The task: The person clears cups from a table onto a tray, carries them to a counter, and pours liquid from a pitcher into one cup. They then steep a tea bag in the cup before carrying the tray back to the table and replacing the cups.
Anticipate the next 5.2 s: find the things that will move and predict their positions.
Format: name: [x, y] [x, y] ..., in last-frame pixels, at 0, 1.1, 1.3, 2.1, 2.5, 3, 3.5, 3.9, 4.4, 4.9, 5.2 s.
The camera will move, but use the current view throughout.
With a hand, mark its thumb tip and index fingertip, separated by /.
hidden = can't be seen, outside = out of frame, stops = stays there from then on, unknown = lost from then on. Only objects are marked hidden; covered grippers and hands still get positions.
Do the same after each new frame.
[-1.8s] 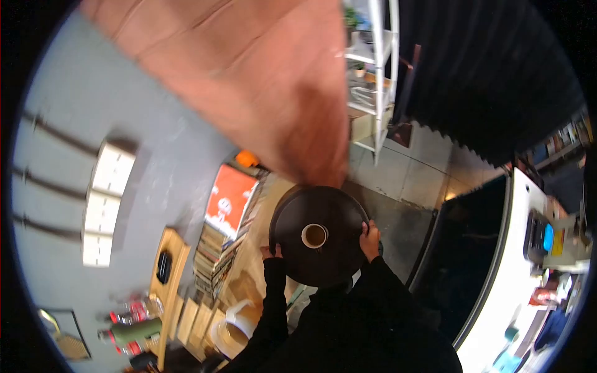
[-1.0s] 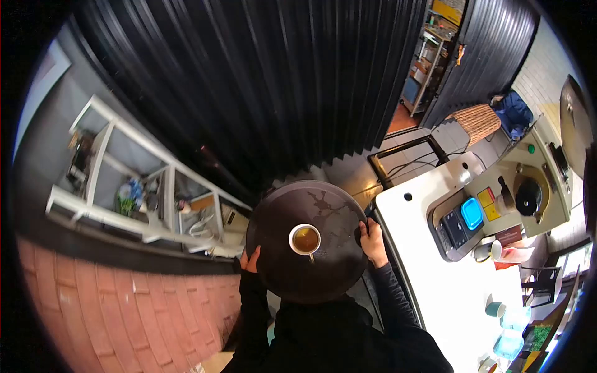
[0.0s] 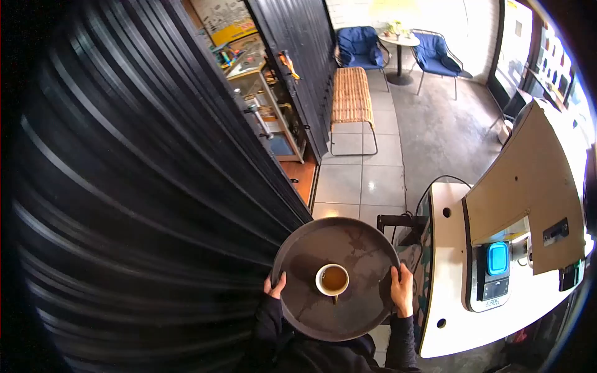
round dark brown serving tray: [336, 279] [364, 127] [373, 110] [417, 75] [447, 83] [496, 91] [531, 112] [551, 120] [563, 132] [568, 142] [569, 144]
white mug with gold handle: [332, 281] [368, 123] [377, 105] [422, 73] [450, 82] [500, 91] [534, 112] [553, 120] [565, 131] [568, 139] [568, 140]
left hand: [284, 271]/[278, 265] [328, 113]/[329, 117] [336, 98]/[339, 102] [385, 72]/[391, 75] [417, 78]/[420, 81] [475, 76]/[480, 82] [514, 95]/[518, 102] [535, 102]/[539, 109] [550, 112]/[553, 118] [557, 120]/[560, 127] [559, 121]/[561, 128]
right hand: [394, 264]/[396, 268] [406, 126]/[406, 131] [411, 109]/[413, 114] [447, 75]/[447, 78] [473, 82]/[472, 85] [518, 106]/[516, 109] [548, 127]/[547, 128] [565, 137]/[564, 143] unknown

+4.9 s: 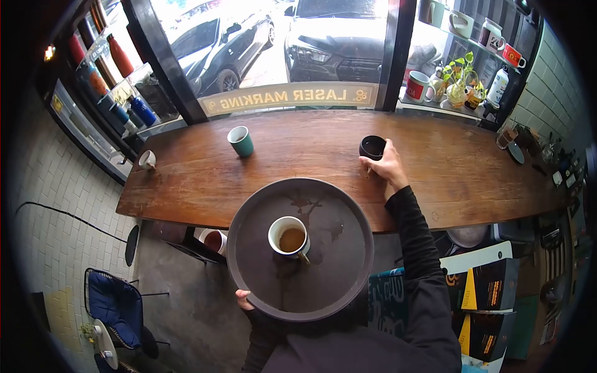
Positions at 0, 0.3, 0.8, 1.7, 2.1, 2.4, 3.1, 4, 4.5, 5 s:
round dark brown serving tray: [300, 249] [304, 247] [305, 246] [310, 239] [315, 236] [314, 238] hidden [309, 243] [312, 242] [303, 252]
white mug with gold handle: [289, 238] [290, 238] [293, 236] [305, 224] [309, 218] [316, 210] [375, 142] [373, 137] stops
black cup with wooden handle: [372, 149] [373, 148] [378, 156] [415, 167] [415, 167] [415, 167] [415, 167] [417, 168] [417, 168] [396, 187]
left hand: [241, 288]/[256, 269] [245, 287]/[260, 267] [249, 283]/[264, 261] [256, 283]/[266, 260] stops
right hand: [362, 156]/[388, 137] [366, 156]/[385, 140] [376, 168]/[383, 147] [406, 174]/[429, 146] [307, 242]/[316, 190] [311, 222]/[321, 189] [367, 141]/[384, 130] [388, 141]/[409, 126] [418, 180]/[412, 186] [406, 192]/[399, 204]

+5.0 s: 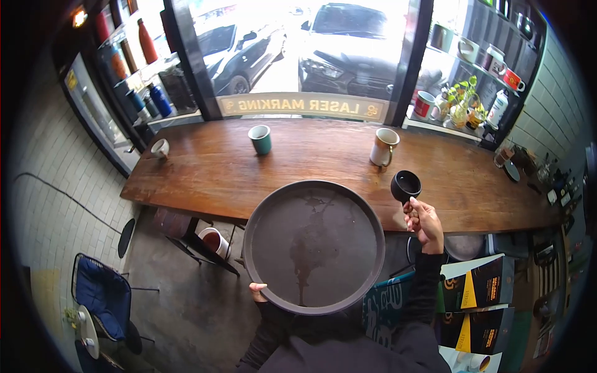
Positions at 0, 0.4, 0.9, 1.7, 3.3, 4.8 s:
round dark brown serving tray: [313, 247] [272, 271] [213, 322] [177, 329] [233, 310] [185, 326]
black cup with wooden handle: [406, 186] [292, 235] [192, 321] [157, 323] [215, 242] [143, 286]
left hand: [265, 278]/[279, 265] [229, 311]/[244, 291] [206, 364]/[207, 349] [191, 368]/[189, 360] [231, 343]/[231, 339] [203, 354]/[196, 350]
right hand: [413, 195]/[406, 206] [321, 242]/[319, 255] [218, 318]/[225, 325] [170, 318]/[178, 322] [225, 244]/[226, 243] [153, 281]/[159, 282]

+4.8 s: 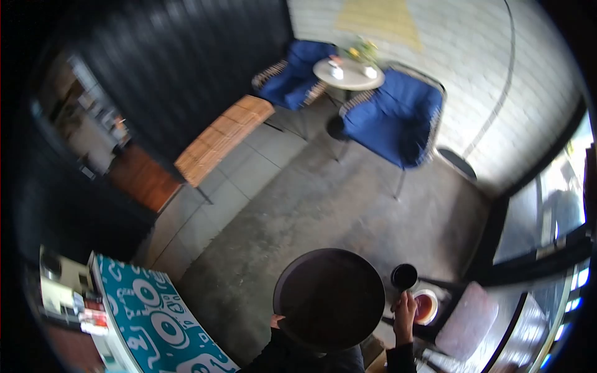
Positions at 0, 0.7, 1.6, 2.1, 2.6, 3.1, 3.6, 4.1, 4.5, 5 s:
round dark brown serving tray: [328, 299] [200, 308] [135, 256] [114, 216] [104, 196] [98, 198] [87, 220] [75, 259] [67, 277] [69, 304]
black cup with wooden handle: [404, 277] [178, 307] [131, 252] [114, 212] [104, 193] [96, 198] [85, 219] [72, 260] [65, 280] [67, 306]
left hand: [282, 310]/[291, 297] [188, 339]/[187, 325] [145, 298]/[139, 288] [114, 250]/[113, 244] [103, 226]/[99, 221] [101, 222]/[98, 222] [97, 253]/[94, 253] [80, 276]/[82, 277] [70, 289]/[73, 284] [75, 313]/[78, 310]
right hand: [404, 290]/[399, 297] [187, 309]/[193, 317] [119, 200]/[122, 198] [117, 179]/[124, 181] [108, 167]/[114, 169] [96, 175]/[101, 178] [80, 196]/[84, 199] [61, 236]/[63, 238] [57, 258]/[56, 259] [61, 297]/[61, 299]

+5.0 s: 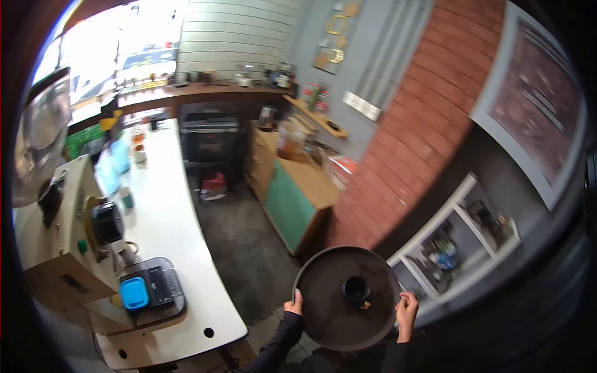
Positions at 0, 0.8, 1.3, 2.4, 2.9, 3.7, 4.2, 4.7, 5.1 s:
round dark brown serving tray: [347, 298] [288, 196] [302, 185] [316, 173] hidden hidden hidden hidden hidden
black cup with wooden handle: [355, 290] [294, 187] [309, 174] [317, 212] [209, 236] [165, 209] [142, 222] [133, 230] [127, 231]
left hand: [295, 286]/[301, 299] [258, 198]/[263, 213] [280, 173]/[278, 186] [321, 176]/[322, 174] [227, 247]/[225, 260] [175, 224]/[161, 225] [160, 227]/[146, 233] [146, 226]/[137, 242] [138, 227]/[131, 244]
right hand: [401, 296]/[399, 293] [301, 192]/[298, 198] [313, 180]/[310, 184] [306, 215]/[301, 214] [205, 225]/[211, 225] [172, 205]/[179, 210] [149, 218]/[155, 225] [139, 200]/[135, 201] [127, 203]/[117, 198]

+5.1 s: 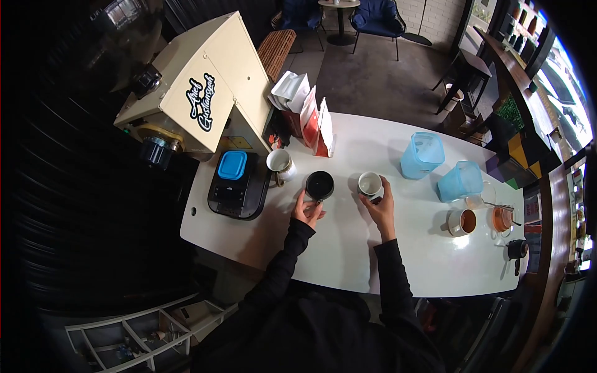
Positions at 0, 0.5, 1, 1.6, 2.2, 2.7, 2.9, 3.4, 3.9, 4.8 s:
teal cup with white interior: [369, 186] [374, 192] [376, 195] [393, 248] [388, 223] [357, 184] [361, 183] [376, 186] stops
left hand: [320, 204]/[304, 187] [324, 196]/[310, 178] [283, 188]/[272, 181] [368, 254]/[378, 226] [395, 234]/[388, 209] [368, 193]/[351, 171] [372, 193]/[355, 170] [422, 224]/[417, 208] [450, 231]/[444, 232] [450, 232]/[443, 240]
right hand: [362, 193]/[380, 177] [366, 197]/[380, 182] [365, 203]/[380, 186] [381, 253]/[400, 239] [416, 249]/[424, 230] [462, 243]/[460, 239] [466, 243]/[464, 240] [476, 246]/[475, 243] [501, 244]/[506, 239] [499, 242]/[497, 242]

